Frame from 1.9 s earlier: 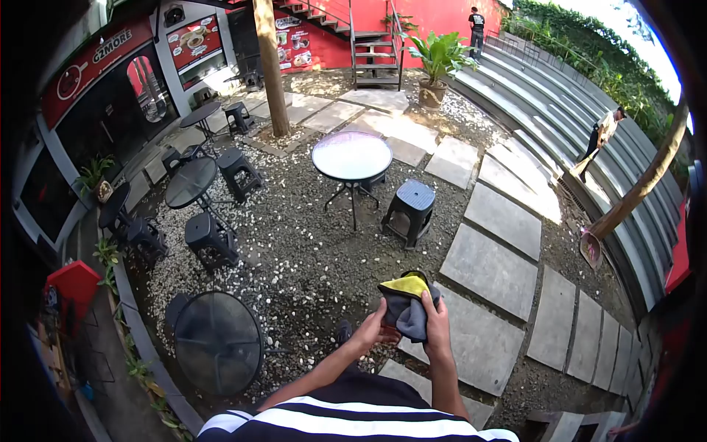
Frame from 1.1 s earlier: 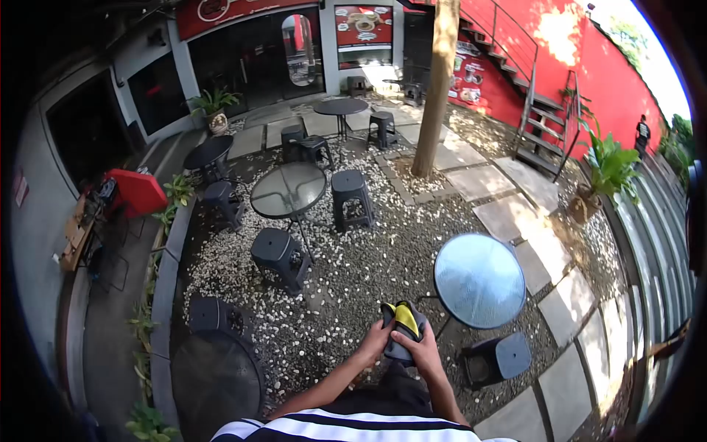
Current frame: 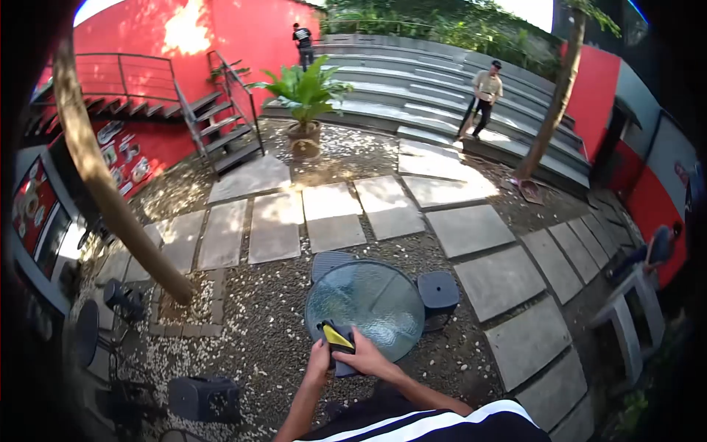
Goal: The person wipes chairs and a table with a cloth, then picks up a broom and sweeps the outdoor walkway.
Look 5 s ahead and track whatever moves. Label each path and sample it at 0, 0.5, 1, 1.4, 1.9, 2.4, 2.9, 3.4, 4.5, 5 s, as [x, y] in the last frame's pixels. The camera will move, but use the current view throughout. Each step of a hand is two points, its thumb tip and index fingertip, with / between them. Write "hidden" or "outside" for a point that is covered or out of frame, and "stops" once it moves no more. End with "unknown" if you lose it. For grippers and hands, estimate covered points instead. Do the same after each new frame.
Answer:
gray and yellow cloth: [338, 344] [402, 290] [397, 262] [376, 282] [369, 297] [399, 291] [356, 299] [404, 305] [369, 316] [352, 268]
left hand: [330, 335]/[339, 337] [369, 298]/[377, 302] [390, 286]/[395, 293] [364, 307]/[355, 314] [335, 310]/[329, 310] [371, 316]/[372, 312] [346, 319]/[339, 318] [387, 327]/[386, 328] [357, 347]/[350, 354] [342, 298]/[342, 288]
right hand: [334, 351]/[347, 328] [373, 311]/[385, 298] [389, 292]/[401, 287] [383, 317]/[399, 317] [354, 326]/[365, 320] [393, 326]/[404, 317] [339, 329]/[352, 322] [388, 333]/[401, 330] [358, 345]/[365, 340] [347, 304]/[348, 296]

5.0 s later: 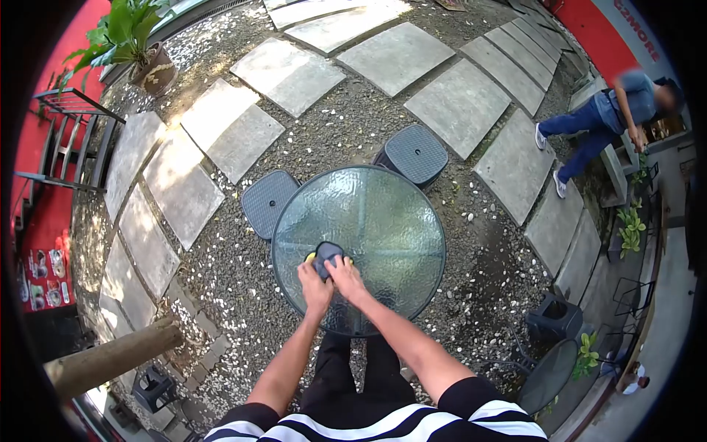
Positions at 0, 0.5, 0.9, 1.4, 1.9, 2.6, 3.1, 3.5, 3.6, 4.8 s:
gray and yellow cloth: [327, 260] [374, 209] [312, 276] [394, 306] [444, 356] [489, 293] [554, 171] hidden hidden hidden
left hand: [329, 276]/[318, 263] [384, 231]/[382, 215] [323, 293]/[318, 278] [387, 306]/[379, 288] [403, 332]/[393, 326] [445, 239]/[425, 239] [543, 37]/[546, 48] [500, 0]/[505, 11] outside outside
right hand: [337, 274]/[331, 261] [388, 230]/[389, 208] [329, 297]/[323, 273] [393, 301]/[401, 284] [435, 333]/[435, 323] [498, 252]/[488, 249] [600, 71]/[574, 64] [550, 19]/[532, 19] outside/[511, 3] outside

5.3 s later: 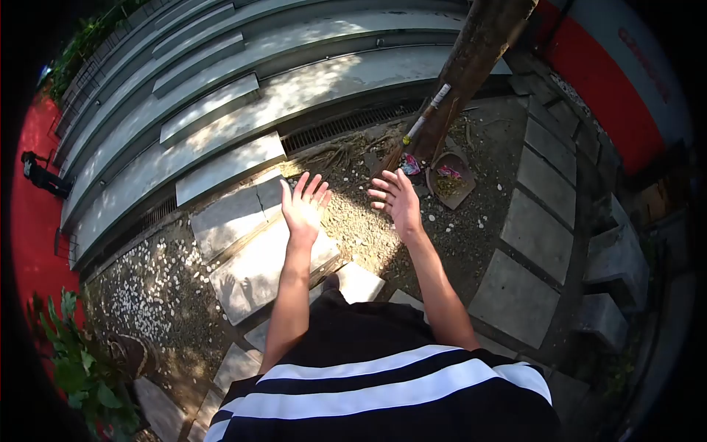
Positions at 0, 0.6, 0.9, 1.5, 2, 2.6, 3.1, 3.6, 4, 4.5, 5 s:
stick broom with yellow band: [416, 127] [416, 127] [416, 127] [413, 134] [399, 143] [341, 216] [283, 303] [291, 407] [272, 430] outside outside
left hand: [280, 177]/[308, 170] [354, 77]/[369, 88] [403, 69]/[408, 83] [439, 105]/[434, 104] [415, 120]/[417, 118] [305, 230]/[311, 234] [228, 296]/[233, 307] [248, 433]/[258, 436] outside outside outside
right hand: [403, 173]/[384, 175] [426, 92]/[415, 100] [437, 69]/[435, 74] [393, 184]/[387, 188] [389, 147]/[391, 160] [302, 165]/[322, 171] [159, 285]/[184, 292] outside outside unknown

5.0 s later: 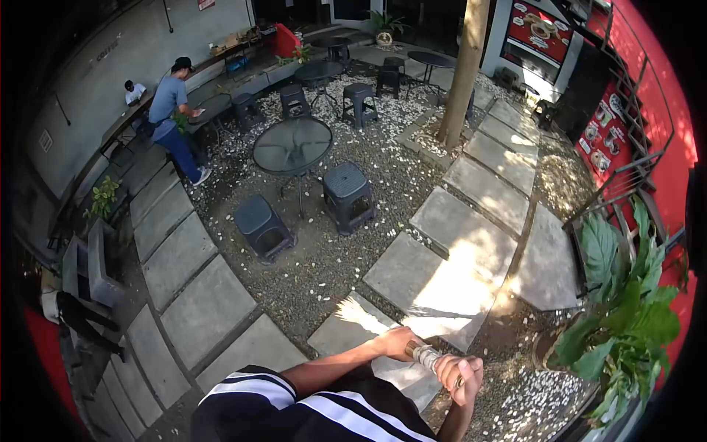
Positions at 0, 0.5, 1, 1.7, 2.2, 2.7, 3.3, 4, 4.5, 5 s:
stick broom with yellow band: [395, 338] [413, 220] [535, 235] [447, 165] [508, 182] [555, 165] [480, 116] [553, 150] [512, 120] [510, 99]
left hand: [414, 357]/[412, 350] [430, 255]/[429, 250] [531, 255]/[536, 250] [445, 186]/[444, 184] [511, 199]/[508, 198] [558, 178]/[558, 179] [479, 133]/[479, 130] [558, 167]/[557, 167] [516, 135]/[515, 135] [511, 113]/[510, 112]
right hand: [467, 360]/[453, 386] [478, 228]/[480, 251] [506, 221]/[512, 232] [472, 157]/[477, 167] [518, 177]/[520, 182] [546, 152]/[547, 155] [498, 112]/[501, 117] [562, 135]/[561, 136] [532, 119]/[533, 120] [525, 96]/[527, 98]

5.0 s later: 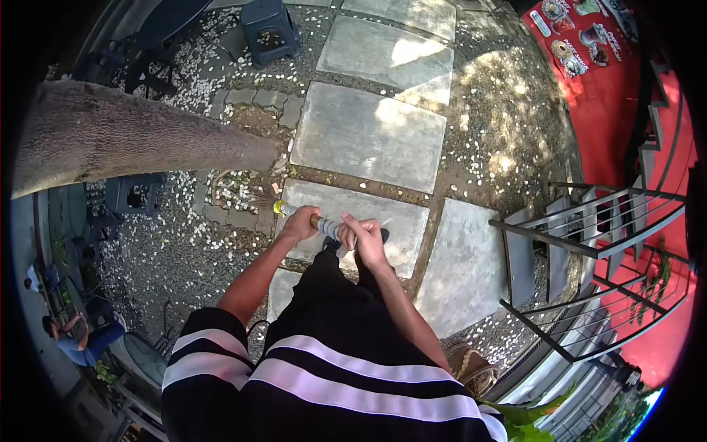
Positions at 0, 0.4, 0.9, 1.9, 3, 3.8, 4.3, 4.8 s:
stick broom with yellow band: [296, 214] [411, 164] [491, 123] [505, 25] outside outside outside outside
left hand: [319, 226]/[316, 222] [414, 186]/[410, 183] [488, 148]/[486, 147] [503, 44]/[505, 49] outside outside outside outside
right hand: [348, 214]/[352, 245] [423, 168]/[425, 190] [491, 106]/[489, 126] outside/[489, 4] outside outside outside outside

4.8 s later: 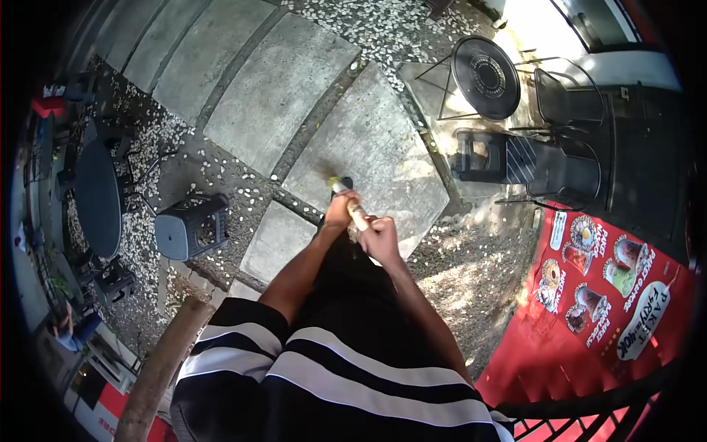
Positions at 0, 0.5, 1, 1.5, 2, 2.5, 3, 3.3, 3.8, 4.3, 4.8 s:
stick broom with yellow band: [345, 196] [319, 183] [422, 133] [346, 149] [388, 103] [388, 122] [444, 167] [480, 261] [473, 233] [500, 343] [505, 294]
left hand: [358, 212]/[359, 203] [340, 200]/[338, 195] [433, 165]/[432, 160] [361, 178]/[364, 169] [393, 138]/[395, 131] [394, 158]/[393, 149] [443, 188]/[443, 182] [473, 273]/[474, 266] [457, 247]/[456, 241] [492, 338]/[489, 344] [483, 307]/[482, 298]
right hand: [359, 213]/[365, 243] [317, 198]/[331, 218] [409, 170]/[412, 197] [380, 167]/[385, 199] [403, 122]/[403, 147] [398, 138]/[406, 160] [447, 181]/[450, 202] [482, 250]/[485, 273] [480, 280]/[478, 292] [502, 321]/[495, 336] [510, 319]/[499, 334]

